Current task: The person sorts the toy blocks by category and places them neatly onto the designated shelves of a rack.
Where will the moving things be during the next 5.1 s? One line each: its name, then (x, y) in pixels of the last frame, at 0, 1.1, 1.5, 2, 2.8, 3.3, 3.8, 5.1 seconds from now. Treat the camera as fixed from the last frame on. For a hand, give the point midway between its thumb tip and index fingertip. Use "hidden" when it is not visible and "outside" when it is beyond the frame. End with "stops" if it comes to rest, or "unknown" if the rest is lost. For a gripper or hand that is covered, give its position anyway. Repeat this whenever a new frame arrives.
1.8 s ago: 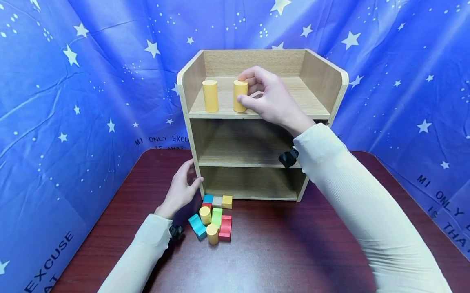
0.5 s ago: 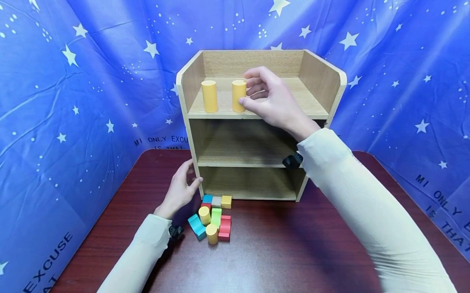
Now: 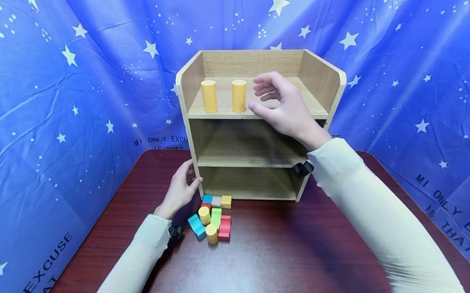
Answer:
right hand: (254, 92) (268, 126) (263, 143) (258, 161) (247, 178) (242, 185) (234, 193) (215, 222)

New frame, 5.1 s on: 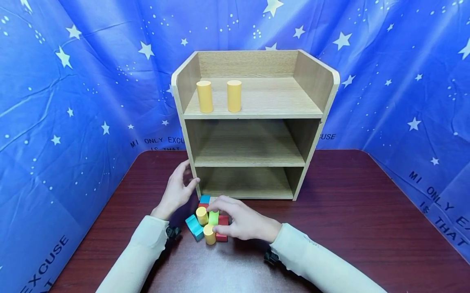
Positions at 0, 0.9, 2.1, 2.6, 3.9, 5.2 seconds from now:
yellow wooden cylinder block: (209, 234) (209, 234) (209, 235) (210, 232) (212, 227) (225, 212)
right hand: (212, 222) (210, 237) (211, 235) (212, 233) (215, 228) (227, 214)

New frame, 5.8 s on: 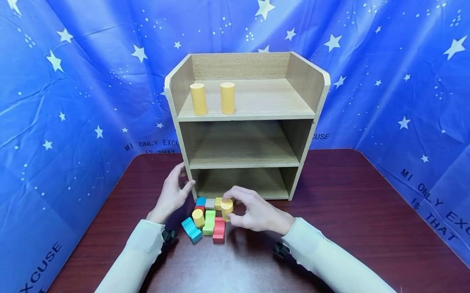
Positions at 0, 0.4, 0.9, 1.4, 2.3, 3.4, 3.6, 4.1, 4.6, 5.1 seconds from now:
yellow wooden cylinder block: (227, 210) (236, 199) (244, 185) (248, 171) (259, 138) (259, 100) stops
right hand: (229, 211) (239, 201) (247, 184) (251, 170) (264, 133) (263, 94) (264, 91) stops

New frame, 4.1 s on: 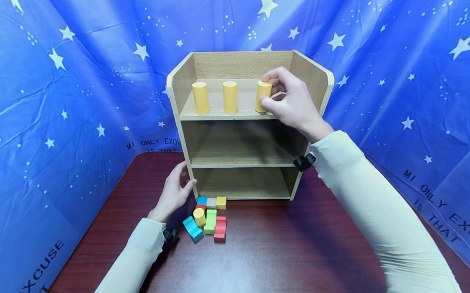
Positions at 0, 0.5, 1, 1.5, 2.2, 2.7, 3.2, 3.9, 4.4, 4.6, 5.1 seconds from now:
right hand: (267, 89) (265, 89) (264, 89) (266, 84) (274, 88) (279, 98) (282, 114) (262, 147) (249, 165) (245, 169) (235, 181)

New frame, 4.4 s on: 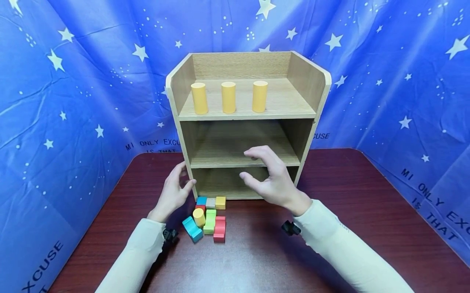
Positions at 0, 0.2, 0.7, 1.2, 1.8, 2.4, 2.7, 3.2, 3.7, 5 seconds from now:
right hand: (248, 164) (244, 168) (234, 181) (226, 191) (215, 202) (210, 203) (207, 205) (203, 209) (201, 218) (200, 218)

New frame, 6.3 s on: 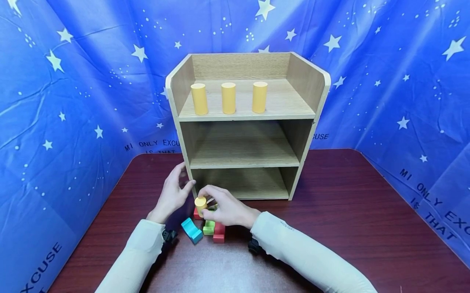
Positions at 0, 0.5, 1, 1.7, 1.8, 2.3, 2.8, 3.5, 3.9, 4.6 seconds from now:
yellow wooden cylinder block: (201, 207) (208, 202) (217, 194) (232, 186) (234, 186) (242, 180) (251, 170) (268, 149) (277, 136) (288, 105)
right hand: (203, 207) (210, 202) (220, 194) (235, 186) (237, 184) (246, 180) (256, 168) (273, 146) (282, 132) (296, 99)

